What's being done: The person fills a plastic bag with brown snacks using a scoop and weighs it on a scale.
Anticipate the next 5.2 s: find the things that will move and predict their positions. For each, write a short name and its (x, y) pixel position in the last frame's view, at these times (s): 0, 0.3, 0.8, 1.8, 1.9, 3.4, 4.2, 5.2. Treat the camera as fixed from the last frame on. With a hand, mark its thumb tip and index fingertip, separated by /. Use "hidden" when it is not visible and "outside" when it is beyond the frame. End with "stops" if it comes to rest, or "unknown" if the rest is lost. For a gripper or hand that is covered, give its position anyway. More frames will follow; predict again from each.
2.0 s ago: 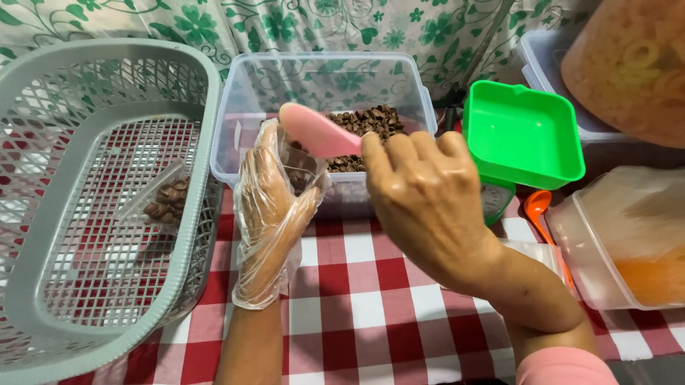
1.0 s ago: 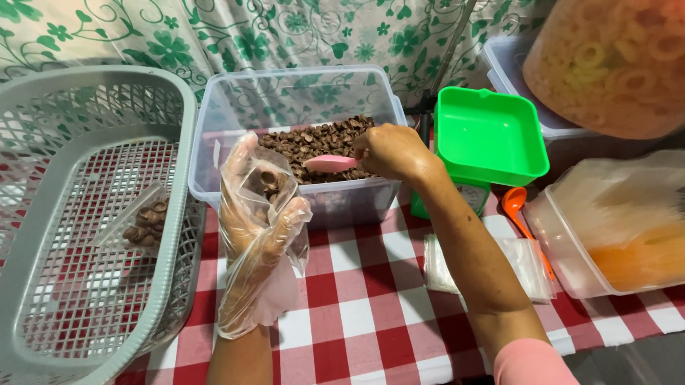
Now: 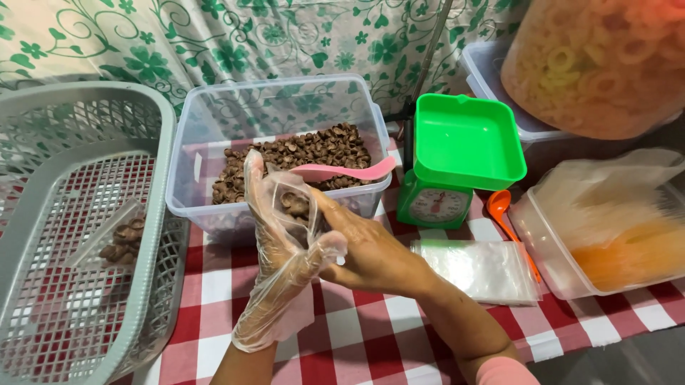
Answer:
clear plastic zip bag: (295, 209) (316, 213) (323, 209) (342, 197) (347, 202) (349, 200) (346, 203) (441, 145)
left hand: (341, 250)/(252, 160) (334, 248)/(259, 157) (349, 242)/(288, 157) (340, 225)/(336, 172) (329, 217)/(335, 170) (322, 207)/(326, 204) (322, 209)/(324, 204) (335, 213)/(331, 196)
right hand: (309, 270)/(298, 179) (338, 240)/(313, 178) (347, 212)/(325, 171) (365, 184)/(353, 145) (371, 172)/(352, 152) (348, 222)/(346, 170) (344, 214)/(335, 166) (439, 168)/(464, 118)

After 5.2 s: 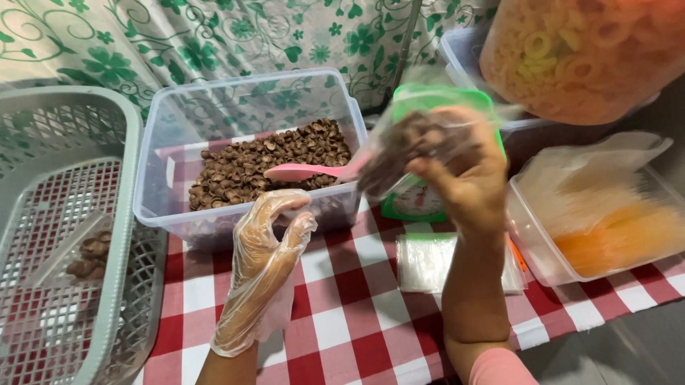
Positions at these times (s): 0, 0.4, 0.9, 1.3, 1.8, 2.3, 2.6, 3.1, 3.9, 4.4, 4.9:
clear plastic zip bag: (417, 139) (502, 100) (466, 101) (461, 98) (463, 97) (462, 97) (464, 99) stops
right hand: (417, 163)/(440, 110) (493, 108)/(538, 78) (451, 113)/(487, 81) (452, 116)/(499, 76) (447, 118)/(500, 72) (447, 119)/(501, 71) (449, 122)/(495, 74) (446, 124)/(504, 71) (451, 122)/(510, 70) (450, 122)/(511, 69) (447, 124)/(503, 70)

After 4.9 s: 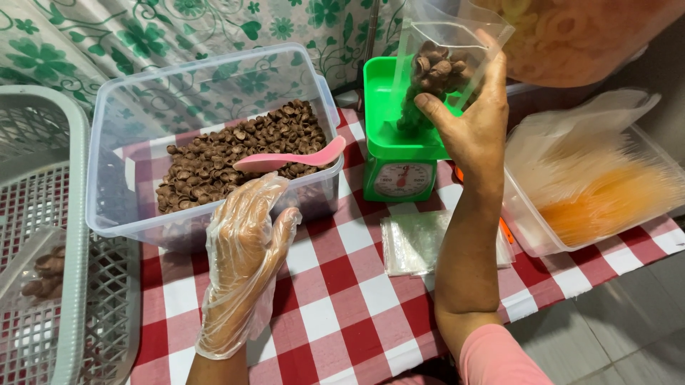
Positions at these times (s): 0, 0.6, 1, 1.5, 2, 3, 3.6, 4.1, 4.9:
clear plastic zip bag: (438, 72) (467, 57) (322, 176) (268, 223) (273, 242) (292, 237) (295, 250) (304, 245) (297, 254)
left hand: (288, 207)/(282, 184) (286, 208)/(283, 183) (278, 245)/(262, 169) (275, 211)/(247, 180) (273, 203)/(279, 189) (279, 215)/(282, 197) (272, 216)/(285, 210) (274, 216)/(279, 203) (267, 218)/(270, 217)
right hand: (419, 99)/(475, 32) (434, 80)/(524, 26) (335, 215)/(331, 161) (272, 248)/(264, 193) (289, 195)/(297, 198) (299, 190)/(306, 195) (295, 213)/(295, 213) (306, 200)/(310, 208) (298, 211)/(298, 218)

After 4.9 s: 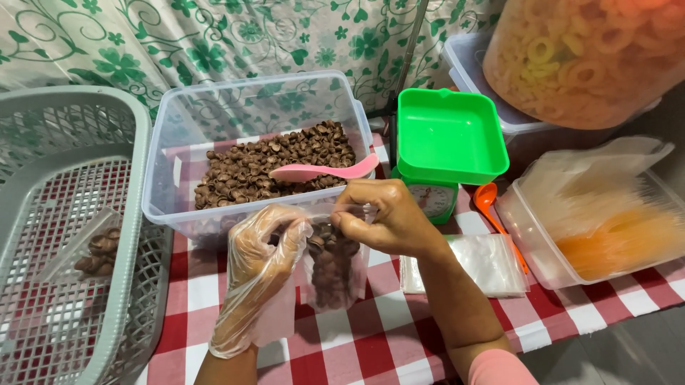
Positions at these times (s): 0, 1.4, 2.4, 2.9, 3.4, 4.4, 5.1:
clear plastic zip bag: (332, 255) (327, 242) (314, 218) (314, 213) (314, 207) (306, 237) outside
left hand: (308, 219)/(310, 218) (305, 210)/(306, 212) (331, 250)/(312, 188) (297, 223)/(294, 175) (325, 235)/(304, 174) (303, 249)/(280, 209) outside
right hand: (336, 215)/(335, 222) (336, 214)/(332, 217) (347, 213)/(341, 169) (333, 222)/(325, 155) (344, 203)/(340, 177) (322, 235)/(320, 211) (26, 308)/(3, 292)

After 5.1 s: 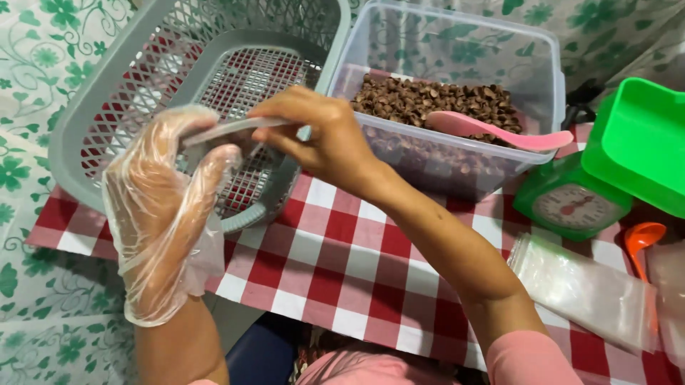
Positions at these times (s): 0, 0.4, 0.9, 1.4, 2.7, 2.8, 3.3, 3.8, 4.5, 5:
clear plastic zip bag: (236, 141) (230, 178) (244, 166) (256, 155) stops
clear plastic zip bag: hidden hidden hidden hidden (571, 271) (576, 266) (495, 222) (482, 212) (484, 235) (462, 220)
left hand: (231, 140)/(213, 121) (207, 166)/(201, 165) (223, 171)/(205, 148) (267, 168)/(253, 129) (482, 264)/(492, 223) (480, 260)/(489, 220) (479, 242)/(494, 231) (460, 218)/(469, 211) (464, 227)/(469, 187) (500, 282)/(479, 175)
right hand: (255, 135)/(249, 116) (238, 163)/(237, 158) (258, 148)/(254, 138) (349, 178)/(342, 163) (560, 260)/(546, 252) (585, 248)/(569, 238) (522, 188)/(500, 187) (535, 251)/(536, 225) (534, 236)/(525, 211) (465, 207)/(467, 184)

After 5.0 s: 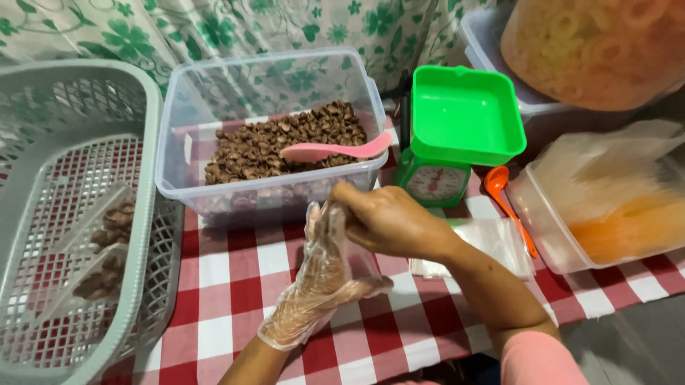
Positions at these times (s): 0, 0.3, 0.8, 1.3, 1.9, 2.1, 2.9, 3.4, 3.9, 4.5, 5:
pink plastic scoop: (336, 150) (336, 150) (336, 150) (336, 150) (336, 150) (336, 150) (336, 150) (328, 146) (332, 148) (339, 147) (317, 114)
clear plastic zip bag: (348, 244) (328, 238) (332, 248) (332, 241) (333, 259) (333, 261) (289, 226) (198, 188) (205, 172) (216, 166) (216, 164)
left hand: (403, 286)/(344, 197) (367, 271)/(297, 190) (327, 258)/(302, 172) (346, 263)/(324, 182) (355, 240)/(325, 185) (349, 238)/(329, 193) (314, 230)/(289, 179) (233, 183)/(184, 130) (236, 172)/(196, 131) (246, 174)/(203, 131) (246, 173)/(202, 129)
right hand: (348, 229)/(339, 208) (318, 219)/(316, 200) (320, 225)/(303, 213) (332, 268)/(332, 248) (317, 234)/(329, 236) (315, 233)/(325, 233) (337, 195)/(330, 173) (335, 167)/(329, 154) (324, 156)/(322, 141) (348, 142)/(335, 143) (332, 115)/(317, 115)

